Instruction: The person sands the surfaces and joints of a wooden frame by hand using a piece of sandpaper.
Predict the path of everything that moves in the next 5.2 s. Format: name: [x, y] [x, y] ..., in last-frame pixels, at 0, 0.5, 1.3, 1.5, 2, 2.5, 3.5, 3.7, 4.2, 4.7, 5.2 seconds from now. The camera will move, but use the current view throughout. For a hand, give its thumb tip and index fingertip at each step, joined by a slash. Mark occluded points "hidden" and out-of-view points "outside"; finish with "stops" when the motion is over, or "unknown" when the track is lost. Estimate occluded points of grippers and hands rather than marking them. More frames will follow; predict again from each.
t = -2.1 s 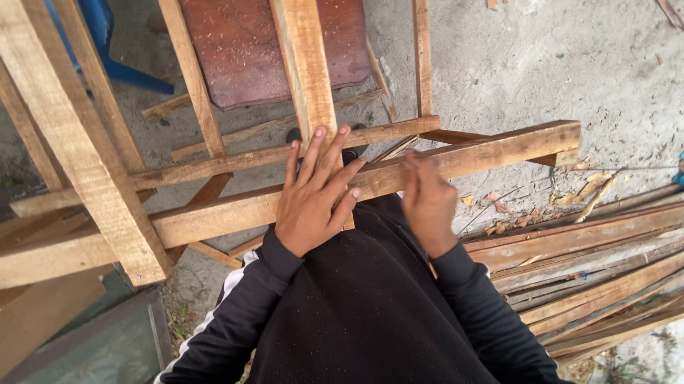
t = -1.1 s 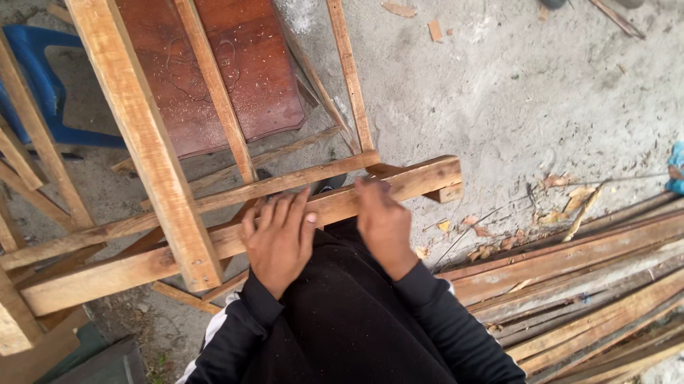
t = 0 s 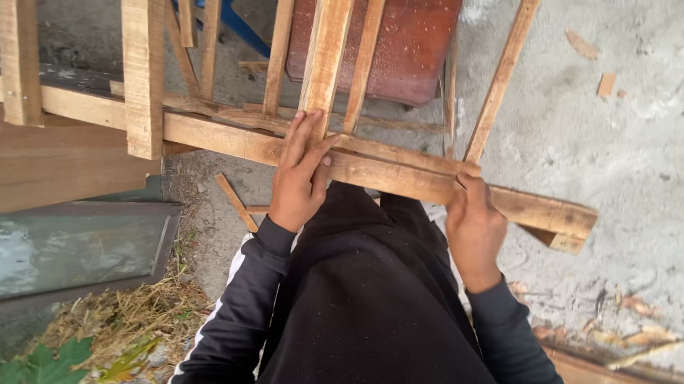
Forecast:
piece of reddish-brown sandpaper: [460, 183] [436, 188] [401, 194] [415, 205] [385, 199] [407, 216] [484, 219] [448, 209] [432, 208] [381, 199] [402, 201]
left hand: [322, 159]/[337, 137] [283, 147]/[287, 126] [320, 161]/[335, 154] [322, 162]/[336, 157] [322, 161]/[336, 159] [324, 162]/[335, 164] [345, 188]/[357, 181] [346, 188]/[358, 180] [353, 189]/[361, 178] [341, 182]/[354, 178] [345, 160]/[344, 156]
right hand: [451, 187]/[450, 176] [394, 174]/[394, 168] [396, 194]/[405, 202] [401, 198]/[405, 210] [390, 207]/[398, 210] [401, 205]/[406, 213] [491, 221]/[477, 212] [462, 215]/[449, 205] [442, 212]/[434, 198] [403, 204]/[396, 192] [398, 207]/[390, 194]

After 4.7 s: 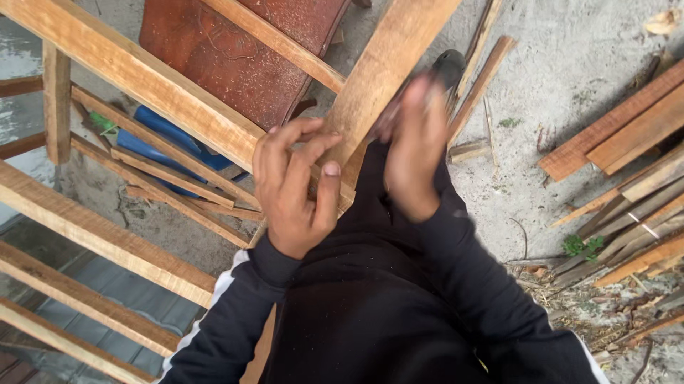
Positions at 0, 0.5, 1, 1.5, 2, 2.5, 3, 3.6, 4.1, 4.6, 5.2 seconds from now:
piece of reddish-brown sandpaper: [393, 111] [415, 76] [427, 51] outside [305, 122] outside [343, 51] [353, 29] [366, 22] hidden hidden
left hand: [331, 165]/[334, 143] [303, 145]/[300, 143] [290, 138]/[288, 133] [290, 136]/[294, 124] [293, 138]/[286, 115] [295, 141]/[287, 118] [300, 142]/[292, 117] [294, 144]/[288, 119] [292, 145]/[283, 115] [288, 143]/[276, 116] [281, 144]/[227, 128]
right hand: [415, 78]/[397, 81] [420, 87]/[398, 90] [398, 59]/[404, 68] outside [307, 120]/[319, 114] outside [336, 35]/[331, 36] [375, 100]/[348, 58] [398, 85]/[377, 31] outside outside

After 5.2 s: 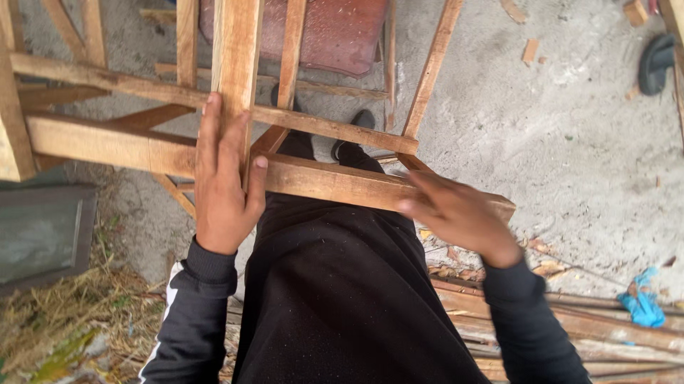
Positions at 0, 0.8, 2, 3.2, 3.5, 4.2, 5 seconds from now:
piece of reddish-brown sandpaper: hidden [272, 160] [277, 159] [267, 129] [219, 116] [197, 112] [174, 108]
left hand: [257, 157]/[247, 114] [243, 157]/[222, 127] [246, 155]/[223, 127] outside outside outside outside
right hand: [396, 205]/[401, 171] [301, 219]/[284, 153] [313, 216]/[287, 153] [278, 145]/[272, 115] [219, 138]/[201, 112] [181, 114]/[191, 128] [170, 97]/[184, 110]

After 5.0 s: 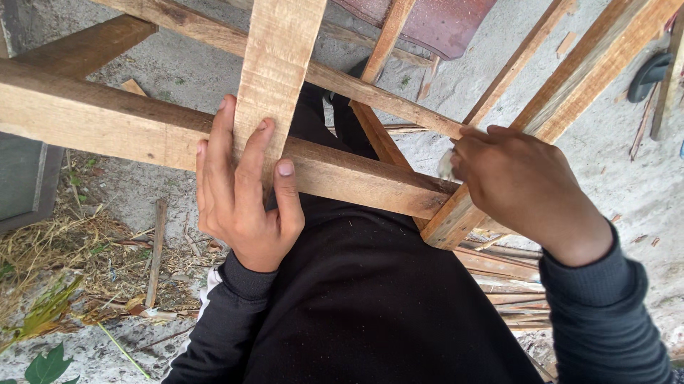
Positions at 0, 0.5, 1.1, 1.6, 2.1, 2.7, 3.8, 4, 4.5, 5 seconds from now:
piece of reddish-brown sandpaper: [448, 165] [432, 165] [397, 155] [366, 162] [356, 165] [379, 179] [368, 155] [300, 139] [358, 156] [416, 172]
left hand: [280, 159]/[267, 122] [279, 168]/[270, 128] [278, 150]/[269, 106] [278, 149]/[269, 104] [275, 149]/[269, 105] [278, 156]/[272, 114] [317, 112]/[356, 91] [314, 109]/[352, 93] [318, 116]/[354, 96] [322, 123]/[364, 109]
right hand: [452, 156]/[458, 169] [411, 175]/[416, 184] [406, 154]/[385, 150] [376, 155]/[363, 140] [351, 206]/[348, 144] [374, 197]/[358, 157] [357, 166]/[356, 156] [319, 153]/[313, 158] [360, 157]/[357, 157] [403, 188]/[411, 164]

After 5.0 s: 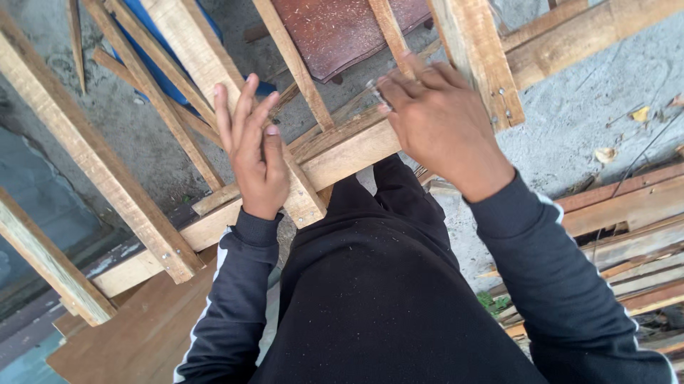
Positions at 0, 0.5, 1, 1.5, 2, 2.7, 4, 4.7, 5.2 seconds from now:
piece of reddish-brown sandpaper: [378, 94] [441, 125] [445, 148] [385, 170] [351, 187] [373, 113] [213, 207] [202, 231] hidden
left hand: [271, 125]/[280, 96] [302, 138]/[313, 118] [308, 143]/[321, 124] [308, 139]/[321, 123] [306, 139]/[321, 123] [298, 135]/[312, 120] [135, 190]/[143, 183] stops
right hand: [372, 113]/[378, 94] [430, 140]/[450, 115] [434, 160]/[450, 140] [379, 163]/[374, 156] [348, 182]/[345, 175] [374, 121]/[385, 131] [217, 223]/[216, 194] [219, 243]/[197, 222] [202, 211]/[213, 204]

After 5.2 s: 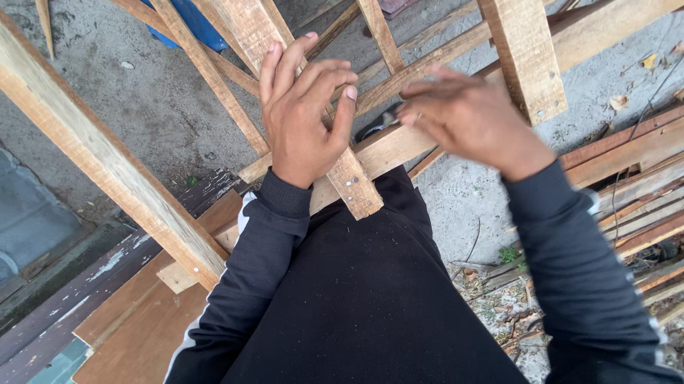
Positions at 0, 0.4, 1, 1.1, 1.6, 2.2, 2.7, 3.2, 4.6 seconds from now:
piece of reddish-brown sandpaper: hidden hidden hidden hidden hidden hidden hidden [418, 118] [468, 143]
left hand: [348, 87]/[354, 82] [347, 87]/[350, 82] [345, 87]/[352, 84] [344, 87]/[351, 84] [345, 86]/[351, 81] [342, 89]/[348, 83] [343, 85]/[348, 83] [350, 88]/[355, 85] [371, 114]/[373, 106]
right hand: [407, 120]/[410, 113] [381, 129]/[398, 136] [390, 115]/[430, 127] [395, 114]/[434, 128] [435, 71]/[472, 92] [420, 101]/[453, 105] [391, 143]/[397, 129] [423, 134]/[432, 111] [472, 136]/[467, 147]

